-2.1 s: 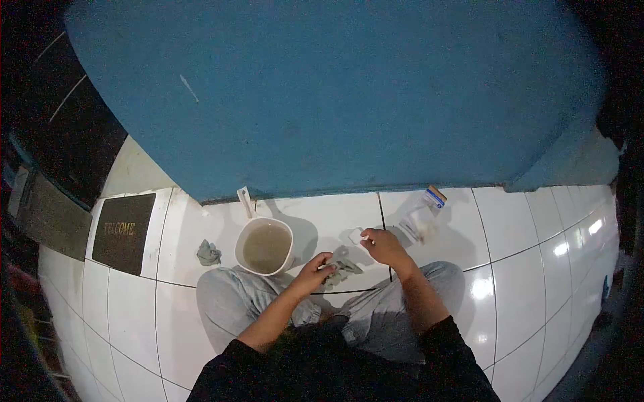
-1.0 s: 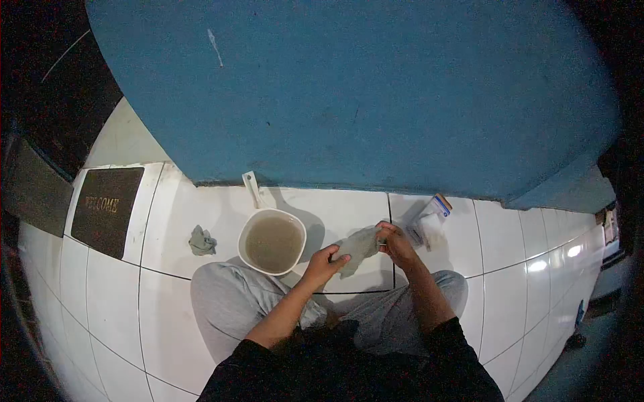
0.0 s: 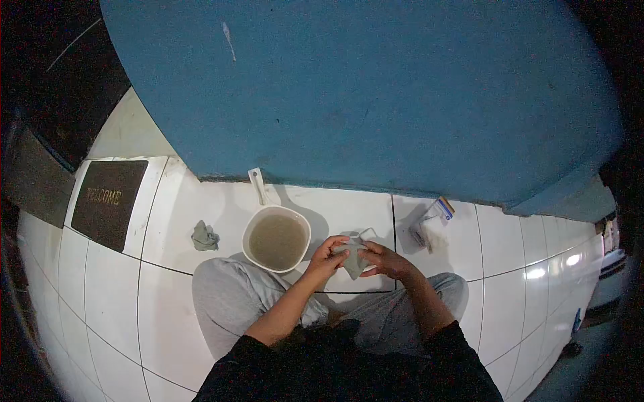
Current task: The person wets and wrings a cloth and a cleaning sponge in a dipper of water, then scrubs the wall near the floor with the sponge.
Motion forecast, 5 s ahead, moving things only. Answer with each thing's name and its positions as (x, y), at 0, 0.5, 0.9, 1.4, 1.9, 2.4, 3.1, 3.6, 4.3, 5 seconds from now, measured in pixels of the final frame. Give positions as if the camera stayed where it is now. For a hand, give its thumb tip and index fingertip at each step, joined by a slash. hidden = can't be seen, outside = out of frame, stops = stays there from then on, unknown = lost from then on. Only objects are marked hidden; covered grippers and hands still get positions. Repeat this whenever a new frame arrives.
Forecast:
grey cleaning cloth: (353, 256) (357, 252) (357, 257) (375, 235) (371, 237) (370, 235) (370, 235) (371, 238) (364, 221) (357, 200)
left hand: (349, 254)/(347, 239) (359, 262)/(357, 251) (352, 254)/(352, 263) (351, 251)/(355, 255) (301, 315)/(294, 311) (302, 356)/(312, 342) outside (307, 359)/(303, 346) (346, 351)/(354, 345) (345, 280)/(347, 282)
right hand: (362, 259)/(355, 248) (365, 249)/(361, 246) (351, 268)/(354, 250) (377, 239)/(378, 227) (371, 240)/(374, 234) (370, 244)/(372, 232) (369, 245)/(372, 233) (370, 246)/(372, 233) (363, 227)/(363, 223) (352, 208)/(354, 201)

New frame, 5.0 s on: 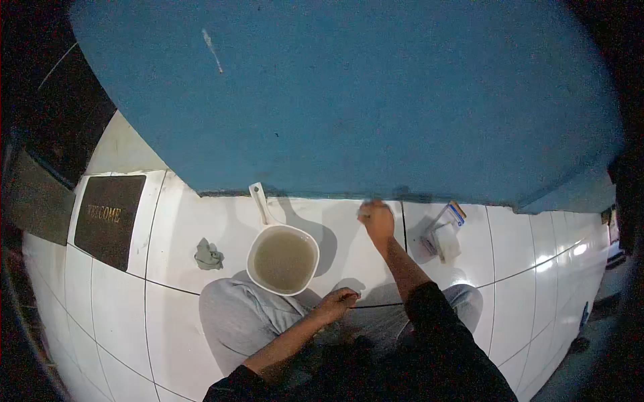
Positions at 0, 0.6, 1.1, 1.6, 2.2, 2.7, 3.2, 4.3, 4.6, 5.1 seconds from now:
grey cleaning cloth: (365, 210) (364, 203) (364, 205) (365, 203) (364, 218) (371, 224) (378, 216) (392, 231) (395, 213) (392, 219)
right hand: (361, 219)/(363, 211) (364, 208)/(363, 207) (364, 208)/(363, 207) (363, 206)/(363, 205) (364, 222)/(365, 220) (371, 229)/(372, 228) (378, 222)/(378, 219) (389, 236)/(393, 232) (393, 217)/(396, 214) (389, 224)/(391, 220)

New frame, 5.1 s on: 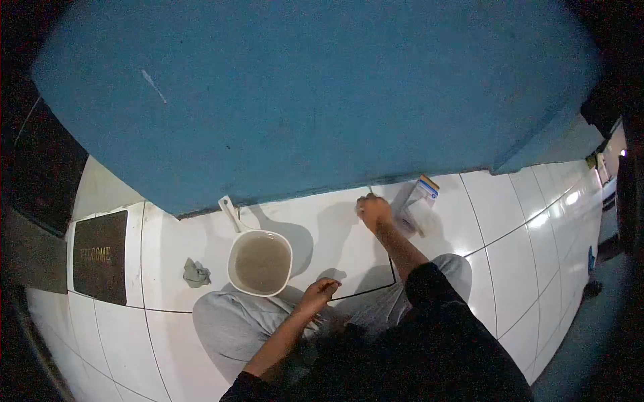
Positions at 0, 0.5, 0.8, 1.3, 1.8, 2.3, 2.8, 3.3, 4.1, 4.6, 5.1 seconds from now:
grey cleaning cloth: (362, 205) (358, 213) (356, 206) (353, 214) (355, 221) (354, 222) (355, 223) (350, 223) (353, 195) (355, 193) (348, 193)
right hand: (360, 210)/(361, 206) (357, 221)/(356, 218) (354, 214)/(354, 210) (349, 224)/(350, 219) (353, 228)/(350, 221) (357, 228)/(351, 225) (348, 234)/(349, 229) (351, 230)/(350, 217) (347, 199)/(345, 192) (351, 197)/(353, 193) (344, 196)/(346, 189)

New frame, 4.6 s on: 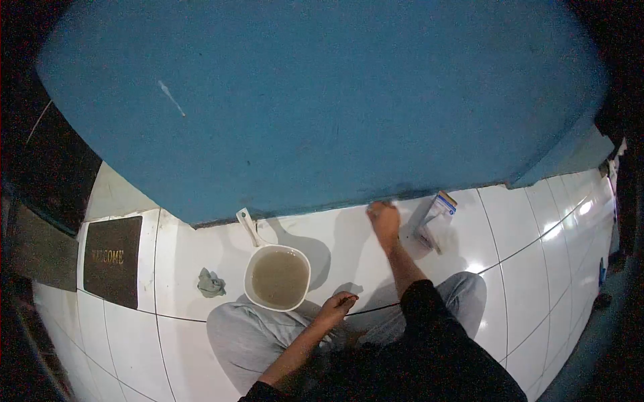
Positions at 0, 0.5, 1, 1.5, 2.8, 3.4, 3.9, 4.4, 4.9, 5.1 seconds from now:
grey cleaning cloth: (374, 209) (367, 209) (354, 211) (353, 209) (387, 205) (371, 223) (377, 229) (381, 230) (380, 232) (379, 210)
right hand: (370, 213)/(372, 208) (363, 211)/(365, 205) (350, 215)/(355, 209) (353, 211)/(356, 205) (382, 209)/(386, 203) (370, 230)/(370, 225) (378, 235)/(376, 231) (379, 238)/(380, 229) (380, 235)/(380, 232) (377, 214)/(378, 211)

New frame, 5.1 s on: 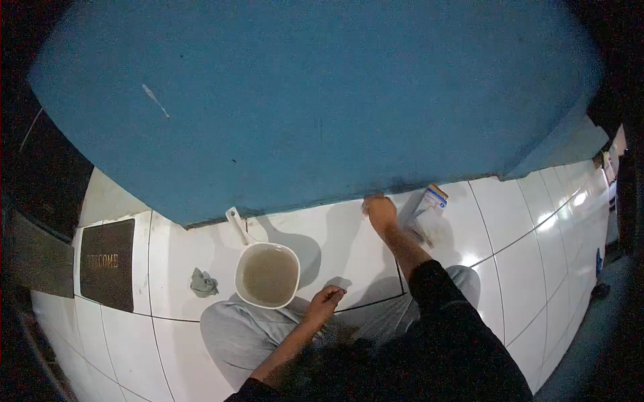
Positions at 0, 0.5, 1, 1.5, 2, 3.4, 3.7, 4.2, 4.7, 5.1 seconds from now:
grey cleaning cloth: (368, 205) (360, 203) (342, 219) (341, 222) (344, 223) (349, 215) (357, 216) (365, 204) stops
right hand: (366, 209)/(367, 206) (358, 206)/(356, 201) (344, 226)/(342, 224) (341, 229)/(342, 227) (345, 230)/(345, 227) (349, 221)/(349, 218) (358, 219)/(360, 217) (363, 209)/(364, 206) stops

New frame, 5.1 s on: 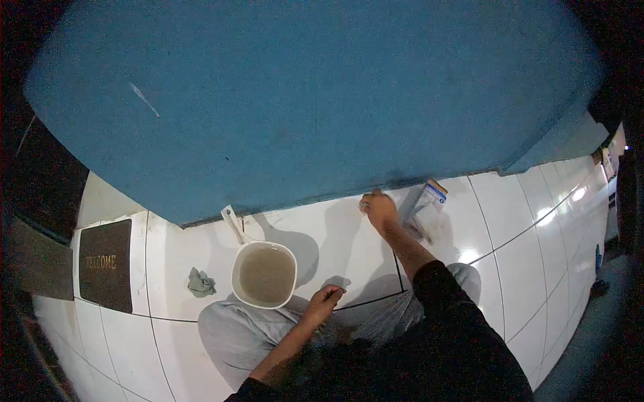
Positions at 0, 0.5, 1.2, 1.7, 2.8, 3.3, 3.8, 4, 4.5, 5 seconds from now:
grey cleaning cloth: (366, 202) (364, 199) (356, 194) (358, 196) (365, 198) (368, 198) (363, 198) (348, 197) stops
right hand: (364, 207)/(364, 205) (362, 205)/(362, 202) (355, 201)/(355, 199) (356, 201)/(358, 196) (363, 197)/(367, 194) (362, 197)/(362, 199) (362, 201)/(363, 198) (347, 201)/(348, 199) (347, 198)/(347, 195) (341, 199)/(344, 199)

